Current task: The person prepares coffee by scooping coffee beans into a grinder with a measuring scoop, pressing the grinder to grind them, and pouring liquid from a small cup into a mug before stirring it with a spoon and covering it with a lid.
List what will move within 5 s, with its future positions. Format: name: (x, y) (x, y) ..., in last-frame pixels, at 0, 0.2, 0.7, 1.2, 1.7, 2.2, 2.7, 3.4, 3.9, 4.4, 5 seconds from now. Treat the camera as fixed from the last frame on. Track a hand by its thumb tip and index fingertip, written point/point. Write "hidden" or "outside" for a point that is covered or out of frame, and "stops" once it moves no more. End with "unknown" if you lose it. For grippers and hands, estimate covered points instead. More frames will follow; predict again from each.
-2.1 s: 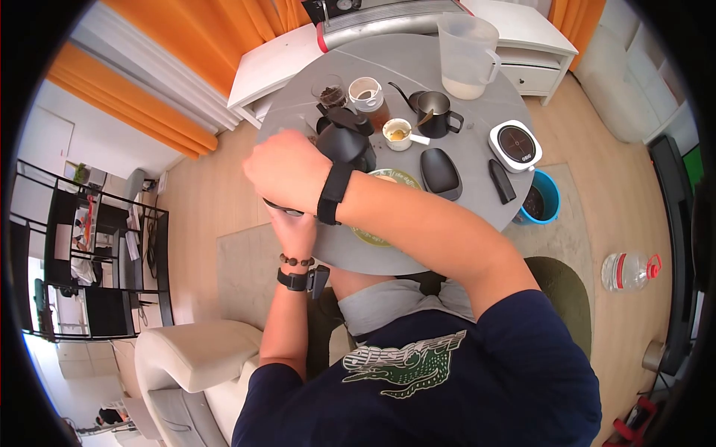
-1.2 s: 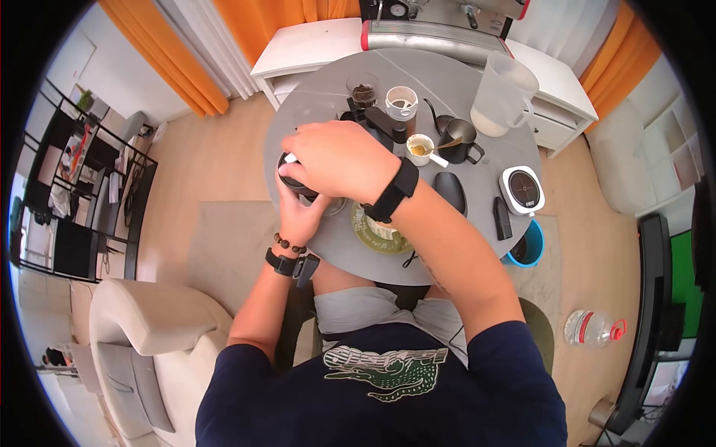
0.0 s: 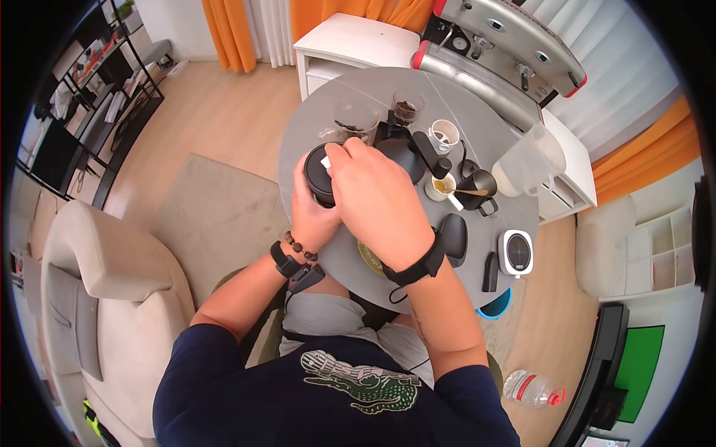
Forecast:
left hand: (353, 188)/(314, 150) (354, 187)/(313, 152) (352, 191)/(311, 151) (355, 195)/(312, 150) (362, 197)/(310, 156) (360, 204)/(316, 142) (361, 202)/(324, 149) (364, 201)/(321, 150) (362, 206)/(320, 140) (362, 193)/(322, 146) (352, 205)/(332, 144)
right hand: (334, 174)/(339, 161) (329, 167)/(343, 159) (318, 163)/(333, 152) (330, 177)/(334, 155) (319, 165)/(342, 159) (346, 171)/(338, 160) (346, 171)/(339, 155) (353, 166)/(341, 158) (351, 167)/(358, 158) (343, 168)/(349, 157) (367, 172)/(347, 161)

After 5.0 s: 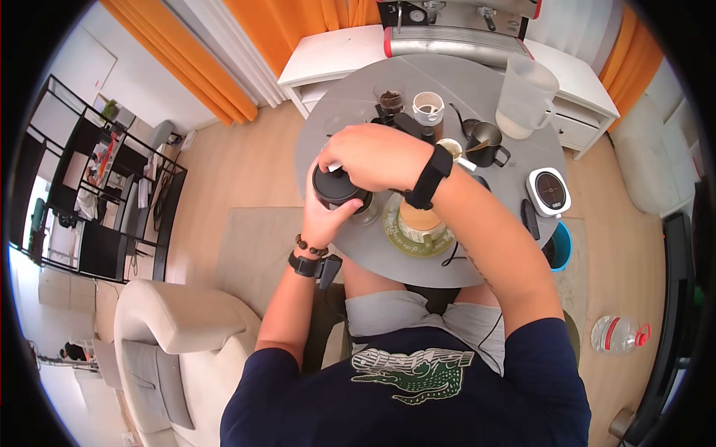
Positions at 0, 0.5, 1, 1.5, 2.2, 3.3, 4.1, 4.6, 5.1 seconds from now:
left hand: (360, 203)/(325, 157) (368, 196)/(325, 161) (366, 189)/(313, 162) (357, 203)/(319, 153) (368, 197)/(330, 162) (365, 195)/(332, 168) stops
right hand: (354, 169)/(336, 168) (348, 174)/(342, 165) (338, 174)/(338, 166) (353, 167)/(335, 170) (342, 173)/(346, 169) (349, 176)/(351, 174) (338, 172)/(343, 165) (339, 171)/(347, 164) (331, 170)/(342, 166)

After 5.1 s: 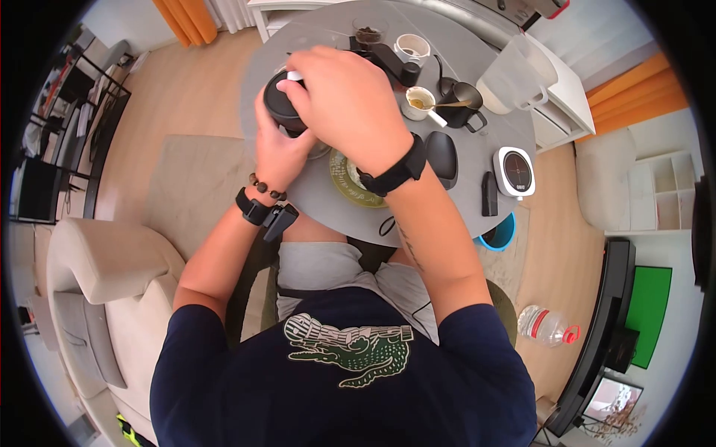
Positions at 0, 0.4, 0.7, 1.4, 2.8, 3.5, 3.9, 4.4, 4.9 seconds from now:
black cylindrical coffee press with white tab on top: (292, 101) (300, 103) (304, 102) (298, 104) (316, 114) stops
left hand: (324, 120)/(274, 83) (332, 126)/(284, 77) (336, 128)/(290, 77) (331, 125)/(289, 78) (344, 143)/(305, 80) (344, 144)/(307, 79) (347, 145)/(310, 79) (346, 142)/(302, 79) (344, 142)/(310, 80)
right hand: (291, 84)/(306, 82) (298, 88)/(290, 81) (300, 89)/(300, 77) (290, 85)/(304, 72) (325, 106)/(310, 90) (323, 104)/(306, 87) (322, 103)/(319, 82) (319, 101)/(309, 87) (329, 104)/(314, 91)

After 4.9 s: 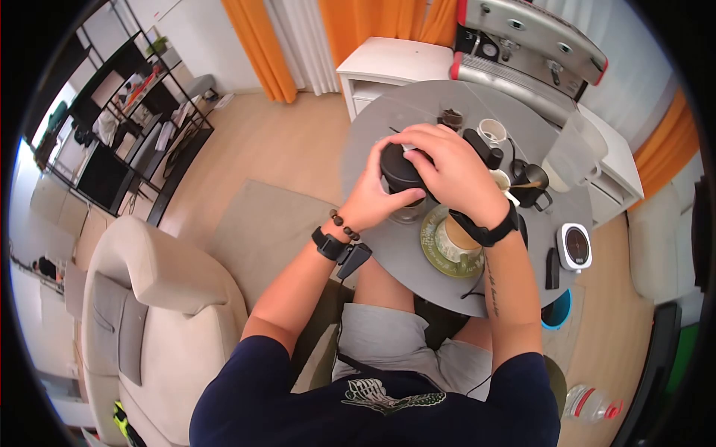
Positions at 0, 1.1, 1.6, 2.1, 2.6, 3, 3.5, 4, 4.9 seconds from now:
right hand: (413, 153)/(401, 141) (411, 142)/(400, 133) (410, 148)/(404, 136) (417, 148)/(412, 139) (421, 148)/(415, 135) (414, 143)/(416, 136) (409, 141)/(405, 137) (402, 138)/(409, 142) (414, 154)/(402, 147)

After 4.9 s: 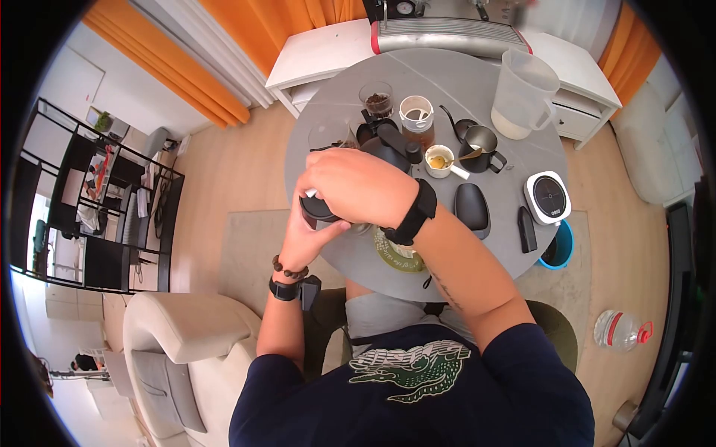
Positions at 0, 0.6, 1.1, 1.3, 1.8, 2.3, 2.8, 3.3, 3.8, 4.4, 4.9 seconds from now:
right hand: (325, 194)/(313, 190) (320, 194)/(322, 185) (311, 193)/(321, 183) (321, 193)/(318, 187) (310, 205)/(318, 193) (328, 192)/(318, 184) (335, 183)/(324, 180) (313, 185)/(332, 178) (320, 188)/(326, 177) (320, 194)/(321, 180) (336, 186)/(318, 180)

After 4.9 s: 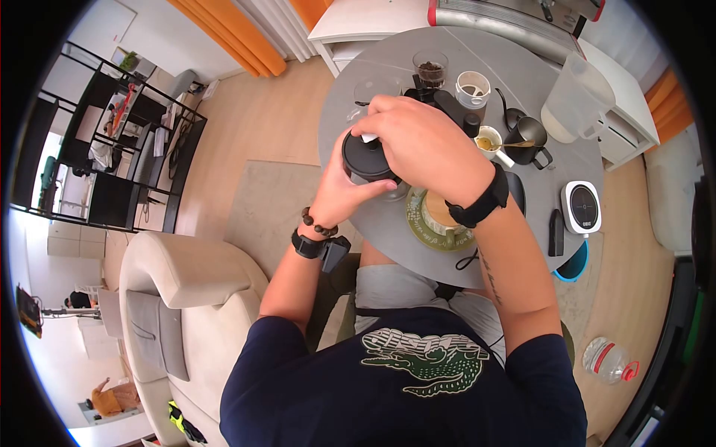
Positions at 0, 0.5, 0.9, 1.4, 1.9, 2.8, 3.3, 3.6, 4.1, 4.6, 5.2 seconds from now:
left hand: (392, 188)/(365, 127) (395, 172)/(350, 131) (392, 178)/(352, 125) (394, 180)/(359, 127) (397, 174)/(350, 134) (393, 173)/(355, 127) (392, 172)/(351, 131) (391, 175)/(350, 128) (390, 182)/(354, 125) (393, 180)/(341, 129) (398, 181)/(347, 125)
right hand: (388, 141)/(368, 131) (362, 143)/(368, 134) (370, 140)/(374, 135) (367, 141)/(372, 135) (366, 140)/(378, 136) (368, 146)/(374, 139) (363, 146)/(381, 139) (371, 148)/(374, 142) (365, 141)/(372, 139) (355, 137)/(366, 139) (368, 157)/(373, 137)

